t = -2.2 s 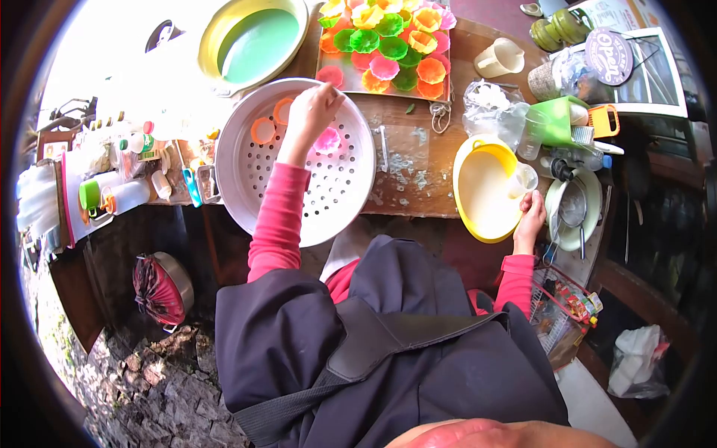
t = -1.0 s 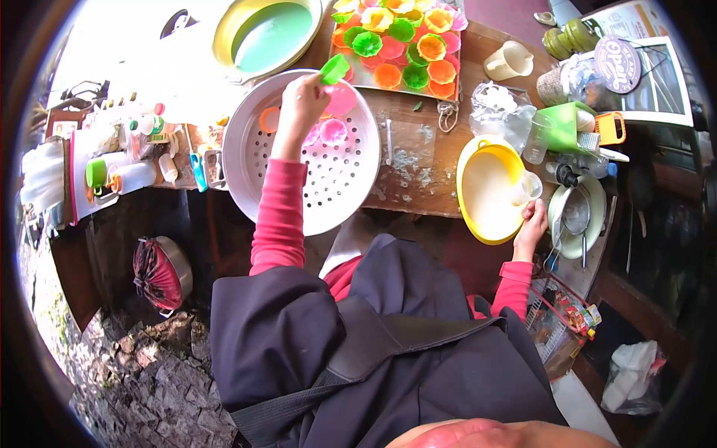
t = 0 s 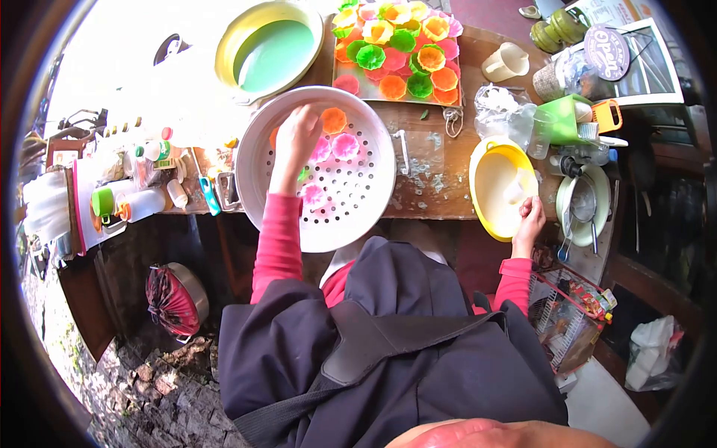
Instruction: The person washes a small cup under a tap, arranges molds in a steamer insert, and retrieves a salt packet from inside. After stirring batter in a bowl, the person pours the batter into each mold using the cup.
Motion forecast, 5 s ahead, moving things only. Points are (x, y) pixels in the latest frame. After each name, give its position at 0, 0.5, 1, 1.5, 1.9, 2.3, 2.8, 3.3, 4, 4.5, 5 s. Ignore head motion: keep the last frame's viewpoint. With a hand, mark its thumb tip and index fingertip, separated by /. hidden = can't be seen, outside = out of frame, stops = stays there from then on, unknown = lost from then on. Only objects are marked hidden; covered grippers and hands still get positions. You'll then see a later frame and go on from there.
small translucent measuring cup: (519, 190) (541, 175) (533, 156) (527, 159) (541, 165) (547, 172) (542, 173) (537, 169) (522, 171) (526, 174) (535, 176)
yellow fluted mold: hidden (376, 29) (334, 161) (323, 173) stops
yellow fluted mold: hidden hidden (342, 166) (345, 184) (362, 175) stops
green fluted mold: (371, 56) (371, 56) (371, 56) (371, 56) (371, 56) (373, 54) (371, 53) (296, 142) (270, 192) stops
green fluted mold: (356, 50) (356, 50) (356, 50) (356, 50) (356, 50) (341, 68) (317, 98) (291, 136) (262, 159) stops
left hand: (323, 122)/(318, 116) (381, 40)/(375, 34) (336, 176)/(333, 170) (355, 204)/(353, 199) (391, 91)/(388, 74) (379, 69)/(369, 37) (373, 66)/(368, 40) (305, 147)/(292, 124) (284, 196)/(262, 176) (290, 170)/(277, 154) (366, 81)/(368, 80)
right hand: (538, 197)/(528, 205) (556, 187)/(547, 195) (551, 165)/(543, 174) (546, 166)/(537, 175) (558, 175)/(549, 183) (562, 182)/(554, 190) (558, 181)/(549, 190) (554, 178)/(547, 187) (541, 179)/(532, 187) (544, 185)/(535, 193) (552, 186)/(543, 195)

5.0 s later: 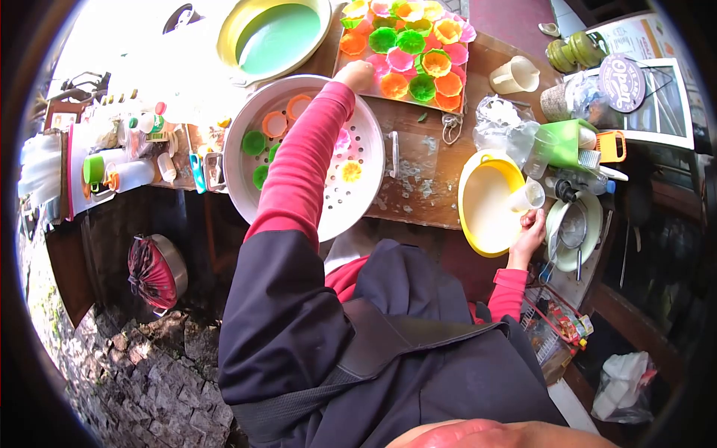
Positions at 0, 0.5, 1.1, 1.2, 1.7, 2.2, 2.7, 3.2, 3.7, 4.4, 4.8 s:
small translucent measuring cup: (527, 197) (524, 191) (510, 181) (508, 181) (510, 190) (515, 193) (519, 190) (525, 189) (525, 189) (537, 196) (536, 196)
yellow fluted mold: (351, 171) (351, 171) (351, 171) (351, 171) (351, 171) (351, 171) (351, 171) (343, 186) (327, 193) (328, 186) (328, 186)
coral pink fluted mold: (349, 70) (356, 59) (304, 219) (298, 212) (290, 211) stops
coral pink fluted mold: hidden hidden (284, 207) (277, 199) (267, 195) stops
pink fluted mold: (342, 140) (342, 140) (342, 140) (342, 140) (342, 140) (342, 140) (342, 140) (326, 143) (324, 145) hidden hidden
pink fluted mold: (400, 59) (400, 59) (400, 59) (400, 59) (400, 59) (400, 59) (400, 59) (400, 59) (400, 59) (400, 58) (379, 58)
orange-yellow fluted mold: (393, 85) (393, 85) (393, 85) (393, 85) (393, 85) (393, 85) (393, 85) (393, 85) (393, 85) (393, 85) (378, 83)
left hand: (367, 76)/(370, 75) (338, 73)/(342, 70) (298, 223)/(295, 224) (291, 220)/(288, 220) (298, 204)/(298, 192) (306, 202)/(307, 186) (323, 186)/(324, 168) (332, 183)/(344, 161) (331, 181)/(348, 167) (387, 79)/(392, 64) (371, 69)/(375, 63)
right hand: (542, 210)/(532, 218) (541, 203)/(531, 209) (529, 191)/(520, 200) (528, 192)/(519, 202) (530, 202)/(521, 211) (533, 205)/(523, 212) (537, 201)/(528, 208) (543, 201)/(533, 207) (542, 200)/(534, 209) (552, 209)/(542, 216) (550, 210)/(541, 216)

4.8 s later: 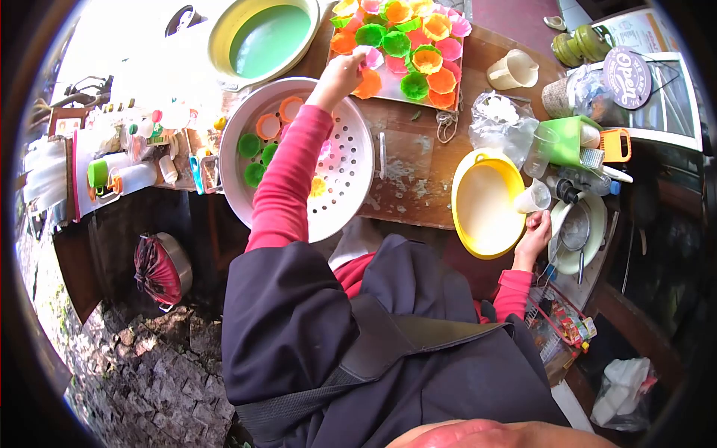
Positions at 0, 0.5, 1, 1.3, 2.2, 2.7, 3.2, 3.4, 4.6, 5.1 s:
small translucent measuring cup: (533, 198) (525, 188) (525, 195) (526, 195) (537, 200) (530, 190) (512, 184) (511, 187) (520, 194) (524, 199)
pink fluted mold: (369, 57) (344, 128) (342, 119) stops
orange-yellow fluted mold: (366, 83) (350, 156) (351, 153) (344, 147) stops
green fluted mold: (395, 44) (395, 44) (395, 44) (395, 44) (368, 46) (334, 121) (346, 176) (352, 175) stops
green fluted mold: (371, 36) (371, 36) (371, 36) (371, 36) (342, 90) (323, 132) (337, 187) (329, 192) hidden hidden
left hand: (358, 69)/(362, 63) (339, 150)/(340, 143) (348, 157)/(353, 140) (349, 162)/(354, 142) (364, 30)/(367, 28) (321, 114)/(323, 108) (327, 183)/(333, 167) (318, 191)/(322, 175) (394, 85)/(393, 74) (396, 71)/(397, 72)
right hand: (548, 212)/(538, 219) (543, 203)/(532, 209) (543, 207)/(532, 215) (543, 207)/(532, 214) (551, 215)/(542, 223) (546, 202)/(537, 211) (533, 196)/(522, 203) (532, 197)/(521, 205) (538, 207)/(527, 214) (539, 212)/(528, 219)

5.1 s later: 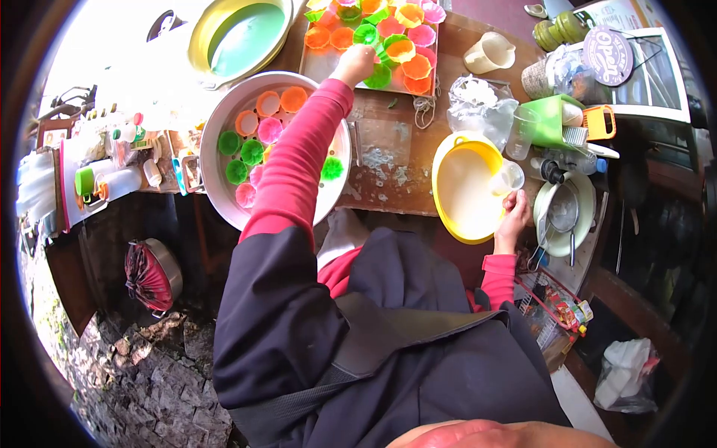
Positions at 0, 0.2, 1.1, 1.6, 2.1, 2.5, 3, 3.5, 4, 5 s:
small translucent measuring cup: (506, 179) (498, 177) (477, 180) (465, 174) (479, 181) (471, 190) (477, 192) stops
lime green fluted mold: (376, 75) (367, 79) (306, 207) (295, 211) stops
left hand: (370, 60)/(372, 61) (360, 63)/(364, 60) (302, 200)/(306, 192) (294, 209)/(296, 201) (290, 204)/(290, 196) (288, 203)/(286, 197) (280, 206)/(281, 201) (290, 200)/(286, 196) (332, 199)/(327, 192) (276, 201)/(271, 194)
right hand: (523, 192)/(512, 199) (514, 189)/(504, 198) (481, 184)/(475, 186) (475, 183)/(474, 187) (487, 199)/(486, 196) (463, 217)/(465, 209) (482, 217)/(477, 212) (568, 415)/(561, 431) (555, 256)/(556, 257) (492, 211)/(495, 207)

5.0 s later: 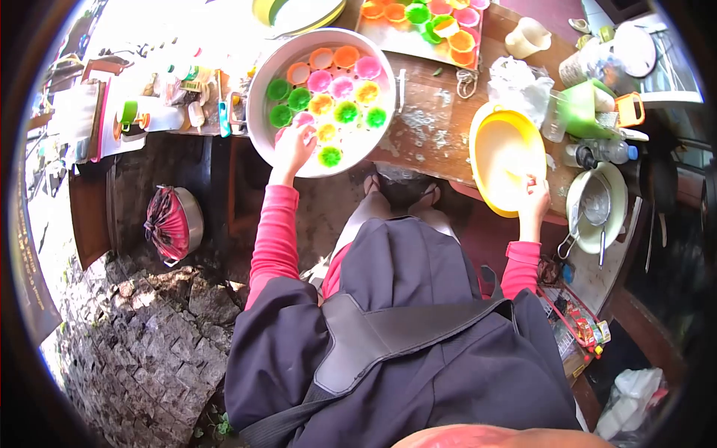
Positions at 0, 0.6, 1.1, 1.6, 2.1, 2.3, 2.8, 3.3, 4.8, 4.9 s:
left hand: (315, 138)/(312, 132) (366, 137)/(368, 134) (521, 281)/(524, 278) (552, 326)/(554, 322) (574, 323)/(574, 320) (572, 348)/(573, 345) (552, 394)/(557, 396) (550, 386)/(557, 385) (564, 267)/(557, 267) (569, 268)/(562, 268)
right hand: (527, 179)/(530, 176) (511, 201)/(512, 200) (530, 327)/(529, 327) (538, 368)/(535, 366) (534, 378)/(534, 376) (535, 383)/(535, 384) (549, 400)/(548, 399) (541, 394)/(542, 391) (664, 234)/(662, 230) (667, 226)/(665, 222)

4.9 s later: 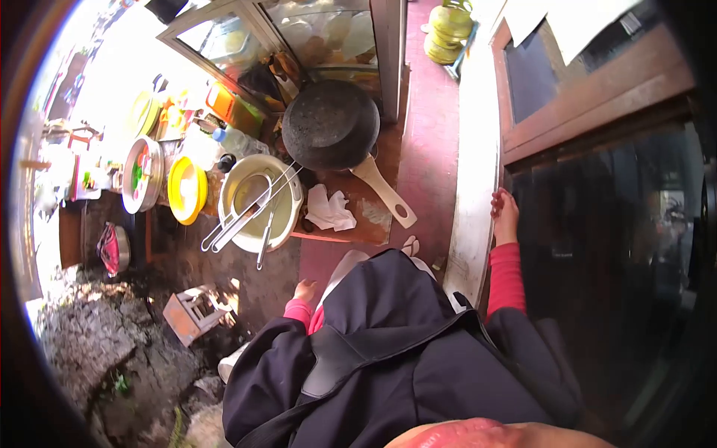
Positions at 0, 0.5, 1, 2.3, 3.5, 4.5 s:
left hand: (315, 283)/(312, 284) (327, 303)/(326, 301) (373, 283)/(369, 285) (358, 204)/(356, 214) outside outside
right hand: (501, 196)/(497, 191) (460, 143)/(454, 142) (495, 100)/(491, 102) (470, 28)/(469, 32) outside outside

